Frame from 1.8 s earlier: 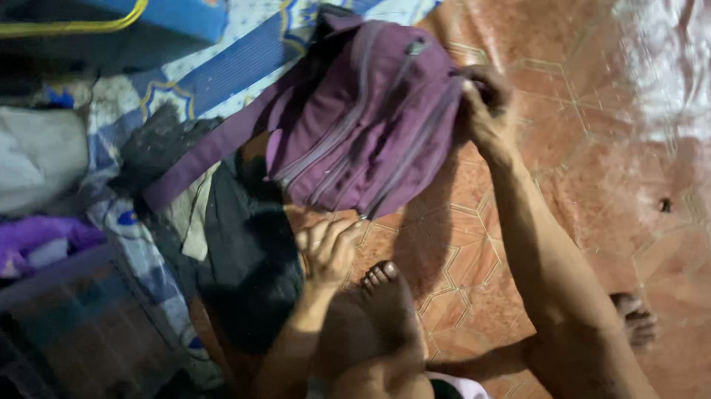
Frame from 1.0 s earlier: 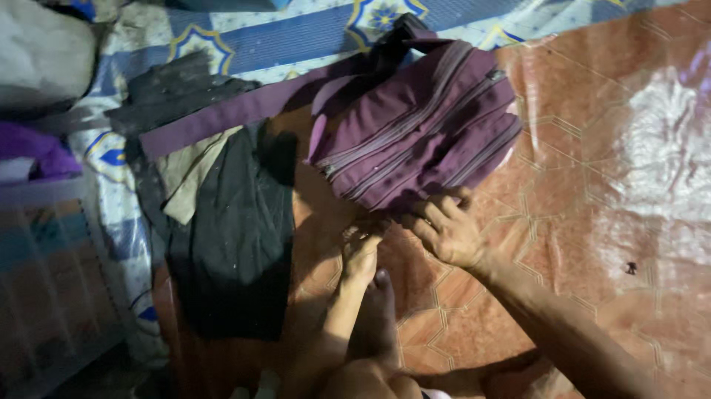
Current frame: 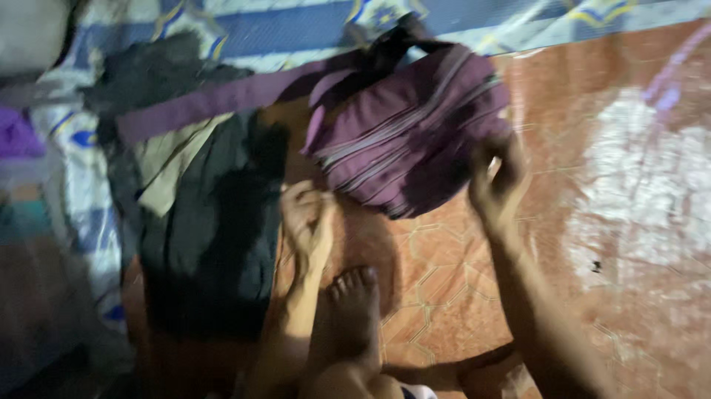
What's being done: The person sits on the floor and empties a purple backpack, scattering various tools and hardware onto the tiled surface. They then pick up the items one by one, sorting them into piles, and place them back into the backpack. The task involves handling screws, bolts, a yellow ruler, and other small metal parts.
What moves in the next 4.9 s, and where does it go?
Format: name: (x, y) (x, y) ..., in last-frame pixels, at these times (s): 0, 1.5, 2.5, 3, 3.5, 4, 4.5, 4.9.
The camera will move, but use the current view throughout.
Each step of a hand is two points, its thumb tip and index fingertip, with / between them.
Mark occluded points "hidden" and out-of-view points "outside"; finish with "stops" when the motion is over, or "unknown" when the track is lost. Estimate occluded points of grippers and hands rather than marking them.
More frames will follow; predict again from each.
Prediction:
purple zippered bag: (409, 131) (453, 165) (417, 159) (430, 162) (467, 217) (452, 205) (461, 203) (471, 205)
left hand: (331, 196)/(310, 183) (431, 184)/(432, 168) (359, 242)/(361, 233) (398, 187)/(388, 161) (427, 174)/(431, 149) (450, 224)/(473, 192) (467, 186)/(473, 174) (457, 203)/(460, 192)
right hand: (480, 145)/(484, 143) (455, 190)/(448, 166) (453, 201)/(449, 192) (454, 226)/(445, 198) (476, 316)/(465, 296) (477, 274)/(473, 254) (499, 294)/(492, 280) (502, 288)/(496, 267)

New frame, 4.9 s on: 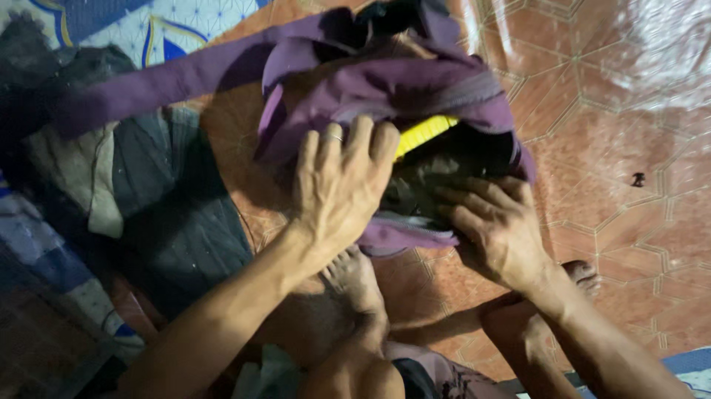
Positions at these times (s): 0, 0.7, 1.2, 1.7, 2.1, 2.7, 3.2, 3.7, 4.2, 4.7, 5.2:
purple zippered bag: (400, 150) (406, 153) (397, 155) (394, 148) (400, 157) (407, 156) (408, 149) (382, 159) (407, 151) (441, 162) (440, 154)
yellow plastic card holder: (420, 135) (414, 125) (423, 128) (407, 128) (410, 130) (422, 127) (423, 118) (424, 118) (406, 127) (408, 135) (411, 137)
few small metal screws: hidden hidden hidden hidden hidden hidden hidden hidden (557, 175) (533, 183) (515, 189)
left hand: (378, 156)/(378, 142) (386, 152)/(370, 144) (374, 142)/(359, 139) (375, 146)/(359, 138) (382, 163)/(367, 148) (384, 160)/(361, 142) (384, 157)/(361, 139) (381, 148)/(360, 136) (391, 151)/(374, 135) (405, 155)/(388, 141) (411, 154)/(393, 136)
right hand: (458, 232)/(445, 212) (460, 122)/(460, 114) (469, 210)/(458, 197) (455, 187)/(452, 164) (464, 128)/(466, 137) (470, 123)/(474, 129) (465, 135)/(483, 134) (505, 145)/(503, 142) (575, 183)/(583, 171) (581, 197)/(573, 166) (596, 207)/(599, 200)

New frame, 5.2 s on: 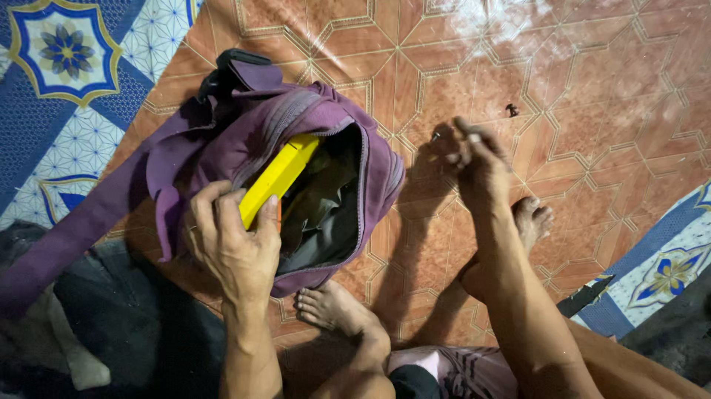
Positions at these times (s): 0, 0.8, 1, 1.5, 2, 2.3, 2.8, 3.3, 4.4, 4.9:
purple zippered bag: (298, 183) (272, 193) (273, 196) (276, 197) (261, 196) (265, 195) (268, 179) (266, 181) (258, 184) (263, 181)
yellow plastic card holder: (276, 180) (230, 246) (123, 274) (111, 295) stops
orange badge holder with green lanyard bundle: (279, 213) (279, 213) (279, 213) (279, 213) (279, 213) (279, 213) (279, 213) (249, 239) outside outside
left hand: (274, 197)/(245, 195) (219, 277)/(187, 292) (140, 324)/(124, 337) (185, 290)/(134, 311) (256, 197)/(219, 154) (243, 195)/(225, 158) (231, 188)/(212, 137) (249, 183)/(212, 136) (237, 185)/(209, 147) (235, 192)/(207, 157)
right hand: (478, 138)/(476, 131) (303, 195)/(317, 186) (280, 191)/(280, 167) (292, 206)/(276, 191) (318, 238)/(287, 228) (313, 240)/(307, 221) (307, 231)/(294, 208) (272, 227)/(268, 219) outside (280, 197)/(286, 190)

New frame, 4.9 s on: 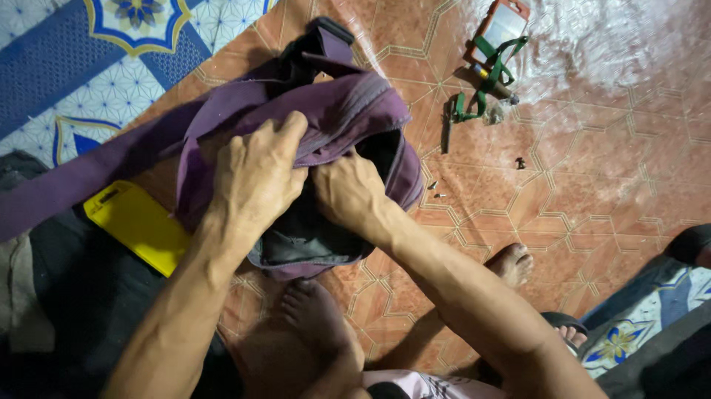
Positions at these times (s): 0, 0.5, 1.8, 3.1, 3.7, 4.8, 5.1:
purple zippered bag: (322, 168) (323, 172) (324, 172) (323, 185) (326, 183) (329, 189) (330, 189)
left hand: (301, 169)/(293, 128) (305, 170)/(296, 129) (281, 160)/(276, 112) (274, 157)/(276, 121) (341, 170)/(346, 168) (330, 216)/(332, 204) (331, 213)/(330, 197)
right hand: (326, 188)/(330, 185) (333, 207)/(319, 159) (313, 197)/(312, 161) (344, 236)/(326, 210) (352, 244)/(335, 212) (348, 240)/(339, 215) (348, 235)/(338, 211)

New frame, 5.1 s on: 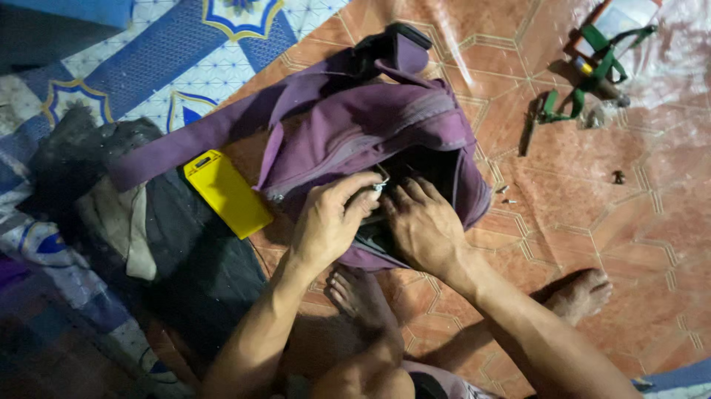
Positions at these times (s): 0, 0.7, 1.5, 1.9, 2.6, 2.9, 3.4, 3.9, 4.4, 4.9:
purple zippered bag: (380, 168) (364, 134) (376, 140) (385, 148) stops
small cluster of silver screws: (379, 186) (446, 187) (505, 188) stops
single silver screw: hidden hidden hidden hidden hidden (385, 176) (391, 173) (403, 179) hidden hidden
left hand: (374, 194)/(376, 178) (555, 144)/(573, 145) (399, 131)/(397, 130) (415, 141)/(413, 131) (416, 142)/(423, 116) (389, 183)/(385, 171) (388, 184)/(394, 171) (374, 174)/(381, 161) (379, 180)/(380, 171) (385, 187)/(380, 181)
right hand: (391, 218)/(385, 192) (391, 209)/(390, 189) (399, 215)/(392, 193) (400, 214)/(392, 188) (396, 209)/(391, 189) (398, 213)/(392, 188) (428, 169)/(405, 161) (424, 177)/(405, 163) (431, 190)/(420, 180) (555, 200)/(543, 194)

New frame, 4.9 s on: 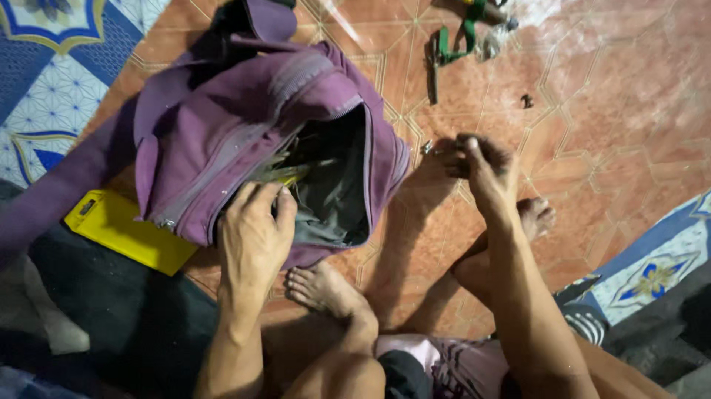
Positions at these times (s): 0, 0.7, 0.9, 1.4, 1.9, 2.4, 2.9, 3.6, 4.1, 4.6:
purple zippered bag: (280, 153) (270, 156) (283, 156) (282, 159) (277, 170) (290, 165) (285, 158) (289, 162) (283, 157) (285, 164)
left hand: (286, 192)/(282, 186) (274, 194)/(270, 197) (274, 227)/(274, 228) (251, 205)/(246, 179) (243, 187)/(245, 167) (273, 190)/(274, 195) (266, 181)/(266, 189) (321, 149)/(325, 140) (315, 137)/(307, 130) (317, 134)/(317, 135)
right hand: (471, 140)/(460, 137) (447, 187)/(434, 205) (350, 241)/(318, 225) (273, 198)/(271, 143) (281, 254)/(265, 221) (291, 239)/(276, 215) (292, 231)/(278, 205) (299, 238)/(287, 215) (316, 232)/(306, 217) (304, 233)/(292, 213)

